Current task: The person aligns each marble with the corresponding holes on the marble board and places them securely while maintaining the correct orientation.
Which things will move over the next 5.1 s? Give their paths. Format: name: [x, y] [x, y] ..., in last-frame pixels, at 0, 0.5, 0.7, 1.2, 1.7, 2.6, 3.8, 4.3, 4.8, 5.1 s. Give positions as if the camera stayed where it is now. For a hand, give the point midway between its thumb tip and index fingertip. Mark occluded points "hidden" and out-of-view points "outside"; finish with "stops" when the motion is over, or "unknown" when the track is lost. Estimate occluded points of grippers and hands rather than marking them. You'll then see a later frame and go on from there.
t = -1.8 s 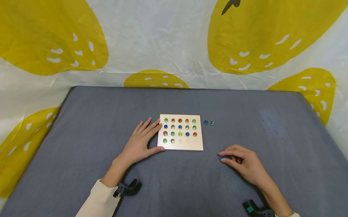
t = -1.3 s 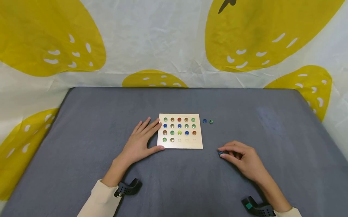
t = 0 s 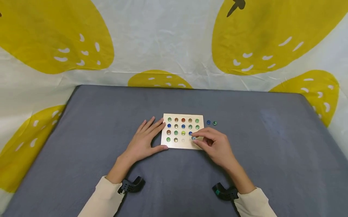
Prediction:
light blue glass marble: [194, 138] [187, 139] [186, 140] [184, 141] stops
right hand: [196, 139] [190, 141] [188, 141] [187, 141] [186, 143] [186, 143] [190, 141] [209, 128] stops

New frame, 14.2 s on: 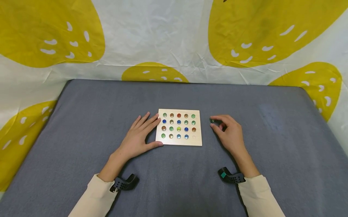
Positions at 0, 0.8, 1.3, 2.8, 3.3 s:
green glass marble: [212, 121] [212, 122] [212, 122] [196, 136] hidden
right hand: [215, 121] [215, 122] [215, 122] [199, 138] unknown

